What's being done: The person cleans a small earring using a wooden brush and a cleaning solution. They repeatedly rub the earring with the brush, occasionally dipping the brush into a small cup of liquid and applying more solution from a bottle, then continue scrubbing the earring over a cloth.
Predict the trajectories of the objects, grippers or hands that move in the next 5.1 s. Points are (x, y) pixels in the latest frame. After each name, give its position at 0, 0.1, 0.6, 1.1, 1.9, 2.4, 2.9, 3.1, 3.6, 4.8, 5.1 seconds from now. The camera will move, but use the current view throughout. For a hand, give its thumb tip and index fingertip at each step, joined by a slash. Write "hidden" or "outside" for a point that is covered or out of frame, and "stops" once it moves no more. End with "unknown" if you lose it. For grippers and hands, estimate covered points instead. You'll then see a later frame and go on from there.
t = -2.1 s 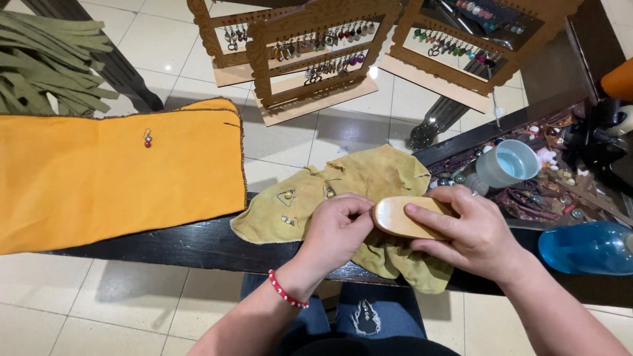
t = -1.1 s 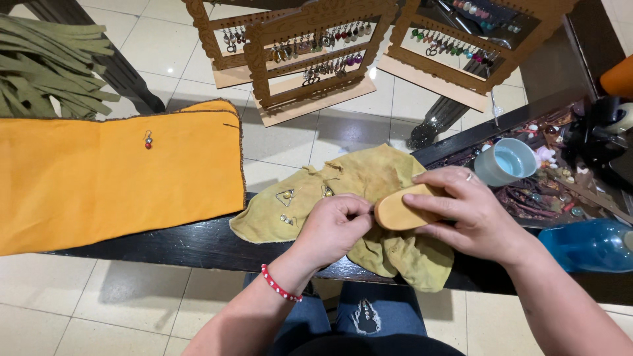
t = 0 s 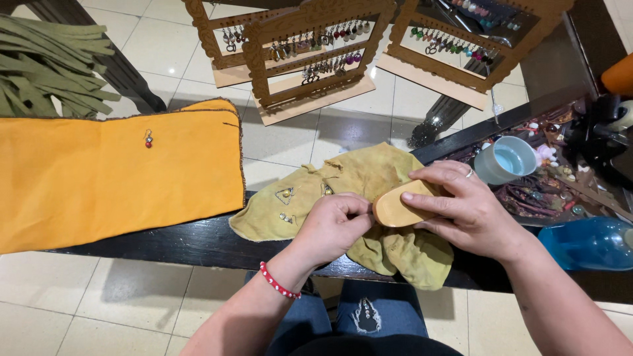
oval wooden brush: (411, 202) (416, 216) (425, 201) (418, 194) (414, 197) (412, 206) (415, 204) (420, 196) (413, 205) (408, 200) (417, 212)
right hand: (419, 220)/(404, 199) (426, 230)/(408, 210) (432, 217)/(417, 195) (427, 213)/(410, 191) (425, 215)/(409, 193) (425, 222)/(409, 197) (424, 224)/(406, 198) (428, 218)/(411, 192) (423, 226)/(405, 202) (416, 217)/(401, 195) (426, 228)/(409, 208)

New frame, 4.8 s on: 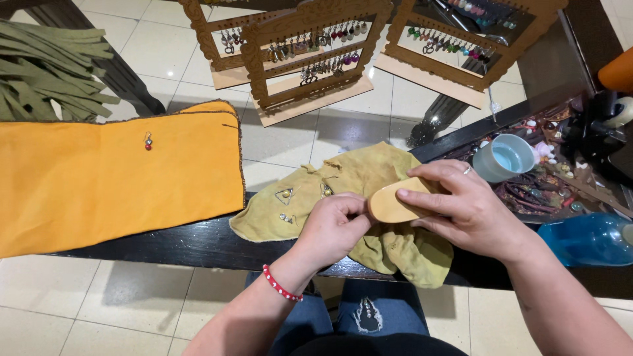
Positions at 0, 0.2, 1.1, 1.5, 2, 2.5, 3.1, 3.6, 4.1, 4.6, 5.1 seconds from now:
oval wooden brush: (408, 199) (416, 211) (405, 186) (409, 205) (427, 206) (421, 200) (413, 205) (418, 198) (414, 210) (409, 206) (422, 192)
right hand: (415, 216)/(400, 194) (425, 227)/(408, 207) (408, 210)/(396, 185) (416, 222)/(401, 200) (435, 225)/(419, 200) (425, 220)/(411, 193) (421, 224)/(405, 199) (424, 216)/(408, 194) (424, 227)/(406, 207) (418, 221)/(403, 199) (427, 216)/(413, 190)

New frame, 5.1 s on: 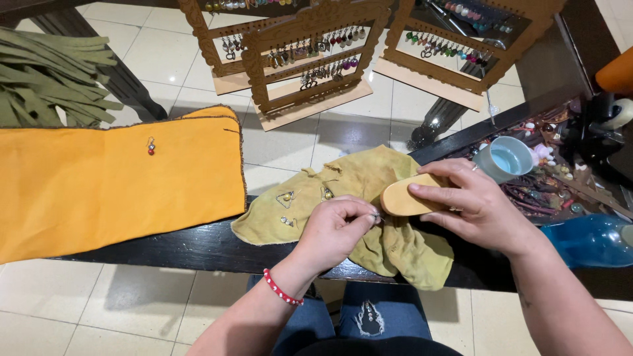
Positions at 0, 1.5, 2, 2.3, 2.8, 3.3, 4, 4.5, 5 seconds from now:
oval wooden brush: (419, 194) (418, 191) (412, 192) (413, 193) (409, 201) (410, 201) (414, 207) (408, 200) (399, 194)
right hand: (425, 218)/(411, 191) (424, 215)/(408, 188) (418, 215)/(405, 187) (420, 217)/(405, 189) (418, 219)/(402, 192) (418, 220)/(401, 194) (426, 223)/(407, 202) (417, 214)/(399, 197) (408, 211)/(393, 189)

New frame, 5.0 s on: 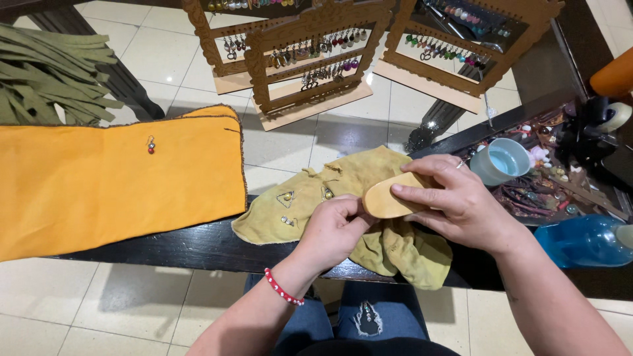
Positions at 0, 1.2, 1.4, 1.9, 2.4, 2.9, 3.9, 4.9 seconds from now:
oval wooden brush: (402, 194) (401, 191) (414, 207) (426, 177) (433, 178) stops
small metal earring: hidden hidden (373, 211) (374, 211) (381, 215) (386, 221) (392, 231) (399, 227)
left hand: (375, 215)/(379, 220) (375, 215)/(380, 218) (369, 214)/(373, 217) (370, 215)/(375, 212) (376, 218)/(381, 216) (380, 221)/(389, 215) (389, 228)/(401, 235) (398, 231)/(403, 229)
right hand: (410, 211)/(395, 189) (406, 211)/(393, 189) (423, 222)/(407, 199) (420, 194)/(417, 164) (389, 214)/(383, 209) (391, 219)/(390, 217) (407, 221)/(397, 223) (407, 216)/(409, 221)

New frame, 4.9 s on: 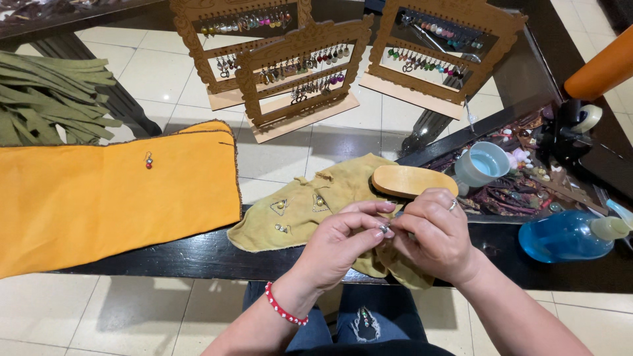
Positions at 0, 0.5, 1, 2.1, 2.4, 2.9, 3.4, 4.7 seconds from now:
oval wooden brush: (415, 183) (415, 183) (415, 183) (412, 184) (417, 191) (411, 215) (416, 208) (397, 203)
small metal earring: (385, 229) (382, 226) (381, 228) (377, 225) (372, 219) (372, 223) (373, 225) hidden
left hand: (384, 234)/(388, 231) (380, 230)/(386, 232) (380, 231)/(381, 231) (376, 227)/(378, 229) (371, 225)/(375, 225) (367, 227)/(373, 225) (368, 224)/(376, 230) (370, 229)/(378, 232)
right hand: (390, 218)/(393, 223) (385, 229)/(388, 227) (394, 223)/(392, 220) (406, 200)/(401, 170) (410, 212)/(410, 170) (406, 238)/(402, 198) (411, 235)/(406, 194) (395, 228)/(386, 197)

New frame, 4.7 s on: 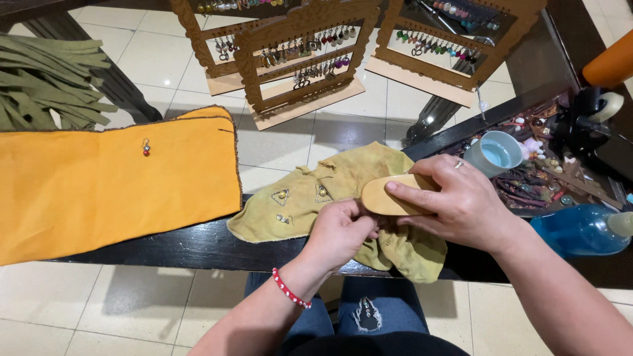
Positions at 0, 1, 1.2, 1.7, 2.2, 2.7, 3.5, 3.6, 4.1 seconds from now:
oval wooden brush: (404, 195) (416, 208) (404, 193) (433, 175) (426, 170) stops
right hand: (400, 220)/(391, 188) (410, 233)/(403, 199) (403, 215)/(393, 189) (425, 197)/(424, 158) (389, 214)/(383, 197) (385, 213)/(384, 212) (388, 209)/(394, 208) (387, 210)/(394, 209) (393, 212)/(397, 212)

